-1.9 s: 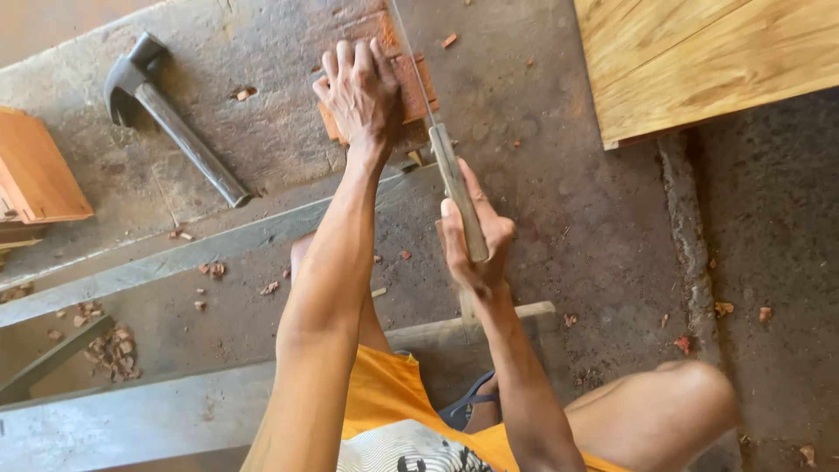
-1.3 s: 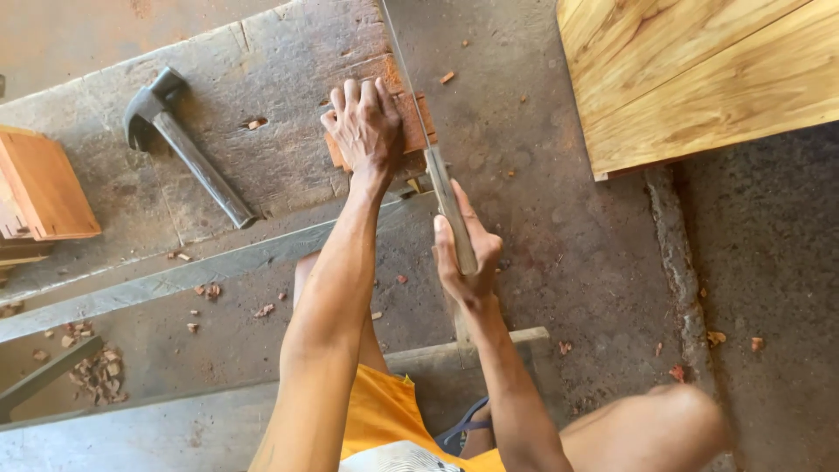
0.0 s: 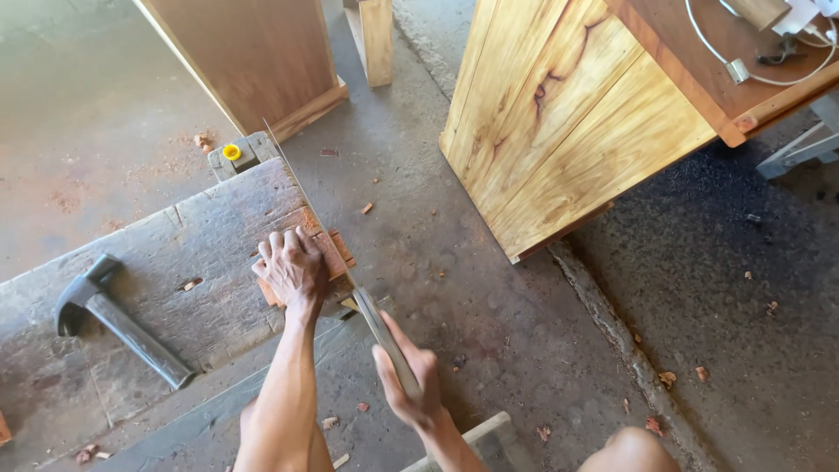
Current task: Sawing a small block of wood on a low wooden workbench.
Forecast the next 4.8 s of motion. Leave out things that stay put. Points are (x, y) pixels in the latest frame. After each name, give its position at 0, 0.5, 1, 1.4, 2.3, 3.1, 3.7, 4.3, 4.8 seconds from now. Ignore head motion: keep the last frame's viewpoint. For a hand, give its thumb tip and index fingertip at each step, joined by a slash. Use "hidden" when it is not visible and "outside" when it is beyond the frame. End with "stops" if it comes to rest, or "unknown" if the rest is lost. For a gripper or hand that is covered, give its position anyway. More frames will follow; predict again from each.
hand saw with wooden handle: (351, 279) (354, 296) (355, 294) (356, 292) hidden (347, 265) (352, 279) (353, 275) (419, 383)

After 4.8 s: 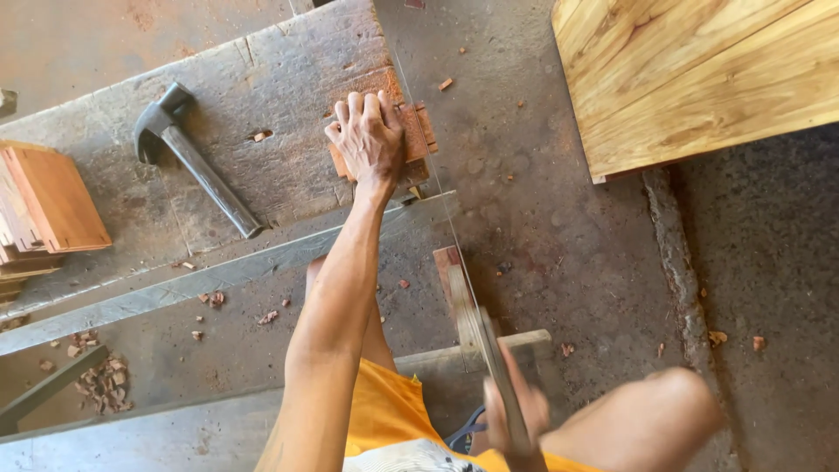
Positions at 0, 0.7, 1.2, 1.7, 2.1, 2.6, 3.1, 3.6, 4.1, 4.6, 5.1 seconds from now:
hand saw with wooden handle: (473, 299) (448, 193) (488, 317) (493, 335) (440, 163) (442, 161) (473, 250) (498, 329) (489, 317) (451, 191) (480, 287)
right hand: (492, 398)/(505, 360) (470, 289)/(483, 250) (509, 387)/(516, 350) (513, 406)/(522, 370) (464, 254)/(471, 219) (463, 247)/(475, 208) (497, 328)/(507, 294) (518, 400)/(529, 366) (514, 399)/(525, 362) (468, 259)/(480, 224) (505, 368)/(516, 332)

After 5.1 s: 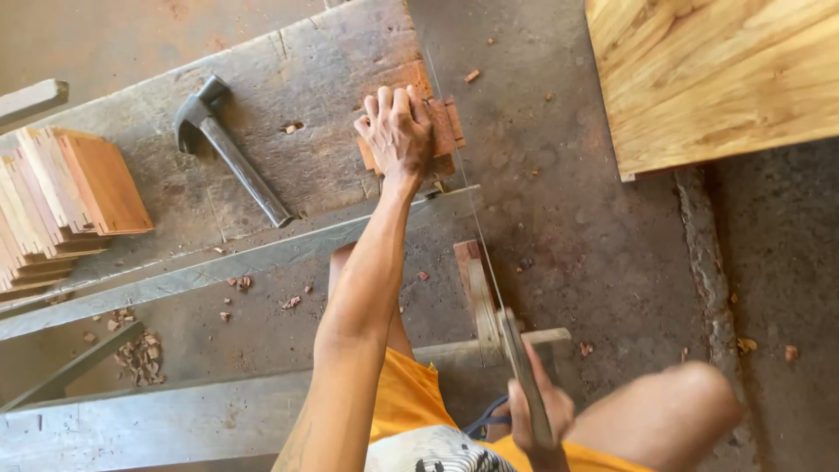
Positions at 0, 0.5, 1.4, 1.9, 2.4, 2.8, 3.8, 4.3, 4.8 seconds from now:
hand saw with wooden handle: (498, 295) (501, 305) (497, 273) (456, 149) (509, 311) (495, 275) (463, 173) (488, 241) (460, 136)
small notched reddish wood block: (416, 135) (417, 136) (419, 141) (413, 139) (420, 143) (421, 148) (421, 153) (426, 159) (418, 154)
left hand: (413, 92)/(409, 105) (413, 94)/(409, 107) (415, 97)/(410, 105) (411, 97)/(406, 107) (416, 104)/(412, 115) (420, 106)/(415, 119) (418, 112)/(414, 124) stops
right hand: (519, 380)/(532, 344) (519, 386)/(532, 349) (512, 355)/(526, 317) (472, 220)/(485, 183) (531, 399)/(542, 359) (512, 360)/(526, 319) (480, 253)/(494, 216) (496, 325)/(520, 282) (467, 206)/(485, 169)

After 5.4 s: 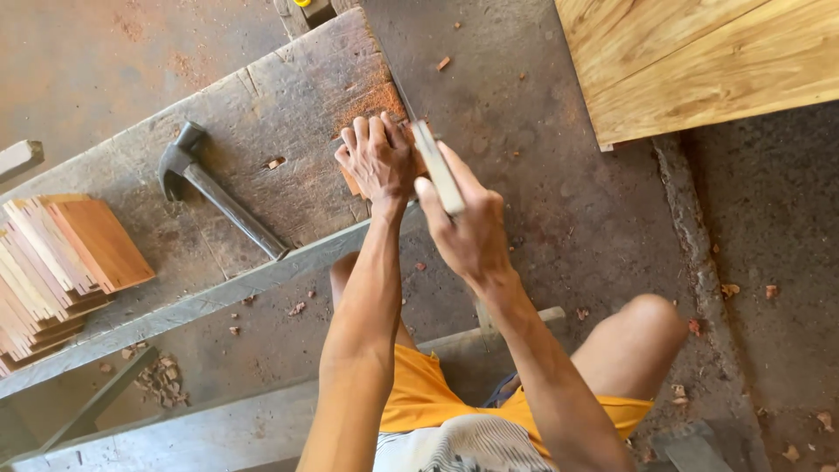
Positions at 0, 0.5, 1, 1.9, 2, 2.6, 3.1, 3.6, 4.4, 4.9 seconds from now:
hand saw with wooden handle: (419, 128) (471, 252) (410, 103) (602, 314) (611, 325) (613, 306) (609, 304) (588, 317) (504, 326) (467, 229)
small notched reddish wood block: (391, 157) (400, 159) (386, 159) (395, 158) (396, 173) (376, 178) (380, 174) (395, 142) (394, 135) (394, 144)
left hand: (389, 117)/(385, 131) (392, 118)/(389, 131) (396, 116)/(392, 126) (444, 162)/(389, 105) (439, 171)/(391, 121) (413, 188)/(407, 171) (410, 185)/(410, 166) (414, 141)/(388, 103) (391, 101)/(383, 106) (390, 99)/(384, 107)
right hand: (432, 191)/(444, 146) (495, 353)/(513, 303) (405, 111)/(420, 81) (619, 427)/(632, 385) (623, 414)/(637, 376) (624, 380)/(639, 349) (620, 382)/(637, 351) (601, 405)/(616, 369) (537, 439)/(557, 392) (488, 325)/(511, 275)

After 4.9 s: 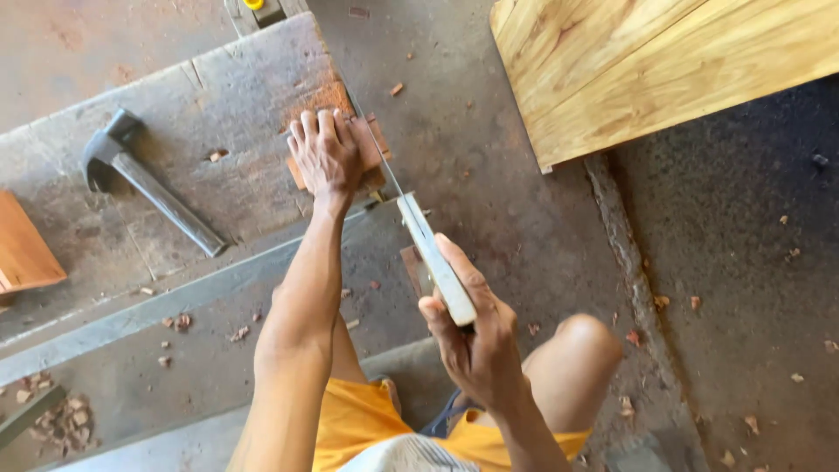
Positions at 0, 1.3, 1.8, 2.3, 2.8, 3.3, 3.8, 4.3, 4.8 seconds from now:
hand saw with wooden handle: (406, 201) (347, 81) (392, 187) (343, 28) (462, 232) (511, 269) (508, 275) (521, 278) (517, 284)
small notched reddish wood block: (342, 152) (335, 156) (337, 151) (340, 147) (340, 155) (331, 157) (328, 173) (325, 216) (310, 201)
left hand: (338, 109)/(332, 118) (337, 117)/(331, 125) (338, 115)/(333, 125) (340, 117)/(335, 125) (335, 118)/(328, 119) (391, 174)/(353, 114) (389, 186)/(355, 131) (360, 209)/(355, 203) (370, 204)/(346, 190)
right hand: (431, 292)/(449, 242) (349, 80)/(357, 60) (429, 282)/(442, 239) (341, 52)/(356, 46) (497, 346)/(509, 292) (537, 349)/(548, 316) (533, 348)/(543, 318) (545, 348)/(553, 318) (548, 346)/(553, 317)

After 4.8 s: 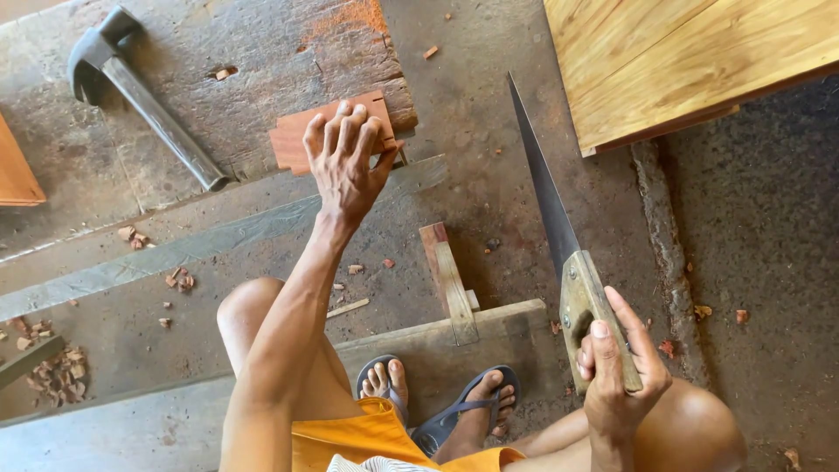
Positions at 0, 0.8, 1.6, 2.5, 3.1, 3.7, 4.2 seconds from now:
hand saw with wooden handle: (568, 249) (570, 261) (567, 259) (473, 249) (473, 279) (459, 227) (487, 332)
small notched reddish wood block: (333, 132) (352, 119) (370, 125) (359, 82) (355, 81) (357, 88) (361, 99)
left hand: (401, 146)/(376, 123) (362, 136)/(349, 109) (386, 113)/(377, 72) (376, 54)/(367, 37) (371, 50)/(361, 44) (373, 56)/(364, 61) (373, 64)/(366, 65)
right hand: (600, 325)/(609, 292) (604, 332)/(611, 302) (598, 333)/(608, 302) (504, 351)/(519, 312) (507, 385)/(522, 345) (489, 324)/(502, 283) (520, 431)/(532, 389)

